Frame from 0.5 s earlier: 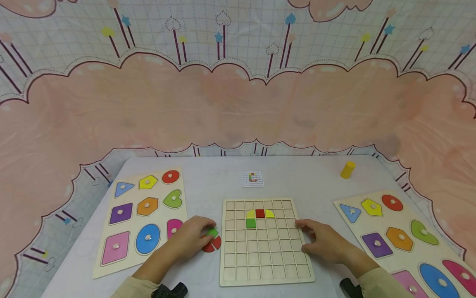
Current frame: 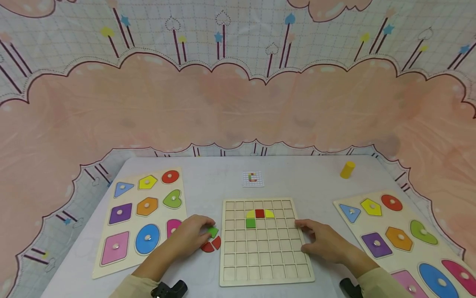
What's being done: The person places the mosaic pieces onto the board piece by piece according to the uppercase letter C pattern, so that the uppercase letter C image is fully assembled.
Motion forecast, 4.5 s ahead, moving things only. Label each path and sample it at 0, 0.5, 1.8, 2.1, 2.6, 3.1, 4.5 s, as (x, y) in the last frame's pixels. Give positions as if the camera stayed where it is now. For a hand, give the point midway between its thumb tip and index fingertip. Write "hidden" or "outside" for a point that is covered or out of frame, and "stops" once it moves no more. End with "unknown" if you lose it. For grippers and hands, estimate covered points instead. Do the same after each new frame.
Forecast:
green square mosaic piece: (213, 232) (214, 230) (245, 231) (248, 234) (251, 233) stops
left hand: (209, 231) (210, 230) (239, 231) (242, 232) (245, 233) (246, 233) (222, 230)

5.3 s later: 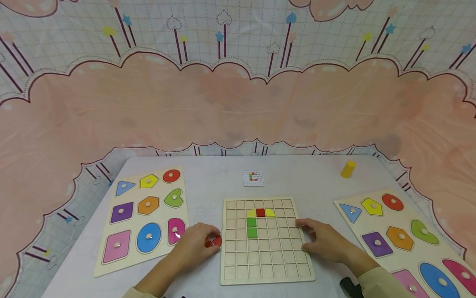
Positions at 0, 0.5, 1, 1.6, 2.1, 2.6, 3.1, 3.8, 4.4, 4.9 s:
red quarter-circle mosaic piece: (217, 241) (217, 238) (217, 236) (213, 234) (214, 231) (225, 233) (238, 237) (252, 243) stops
left hand: (216, 242) (215, 239) (214, 235) (214, 233) (214, 231) (224, 233) (238, 238) (250, 244) stops

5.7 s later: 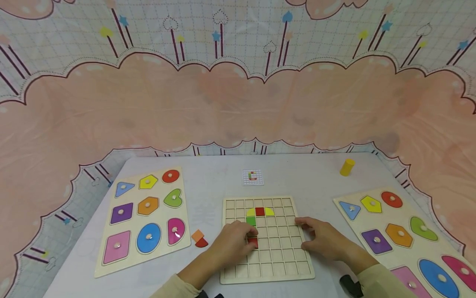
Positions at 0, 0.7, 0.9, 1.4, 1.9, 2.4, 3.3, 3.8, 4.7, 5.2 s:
orange square mosaic piece: (197, 236) (197, 235) (197, 235) (197, 235) (198, 236) (201, 235) (202, 234) (205, 230) (236, 232) (255, 238)
left hand: (252, 240) (227, 232) (217, 232) (200, 233) (195, 233) (199, 234) (198, 234) (202, 231) (233, 230) (251, 237)

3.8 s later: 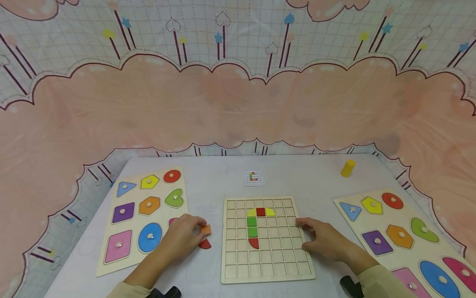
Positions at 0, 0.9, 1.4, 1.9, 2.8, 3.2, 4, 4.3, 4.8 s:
orange square mosaic piece: (206, 230) (237, 233) (256, 238) (263, 242) stops
left hand: (203, 231) (234, 231) (252, 238) (258, 241) (258, 243) (258, 240) (222, 232) (212, 236) (203, 242)

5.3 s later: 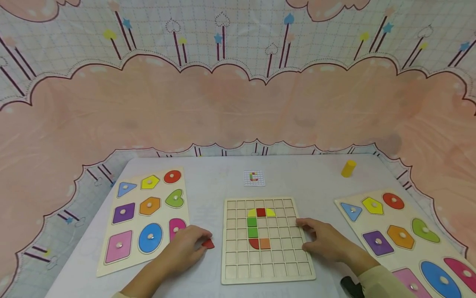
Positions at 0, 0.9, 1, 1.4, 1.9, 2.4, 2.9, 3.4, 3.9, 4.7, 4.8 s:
red quarter-circle mosaic piece: (208, 244) (212, 243) (212, 243) (212, 243) (228, 233) (254, 235) (269, 240) (272, 242) stops
left hand: (205, 243) (207, 243) (208, 244) (209, 244) (225, 234) (251, 236) (267, 240) (269, 241) stops

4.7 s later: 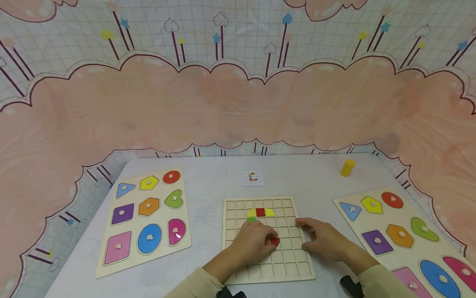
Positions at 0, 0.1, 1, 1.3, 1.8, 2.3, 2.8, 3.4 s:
left hand: (271, 242) (271, 242) (271, 243) (268, 240) (255, 236) (244, 236) (264, 239) (271, 241)

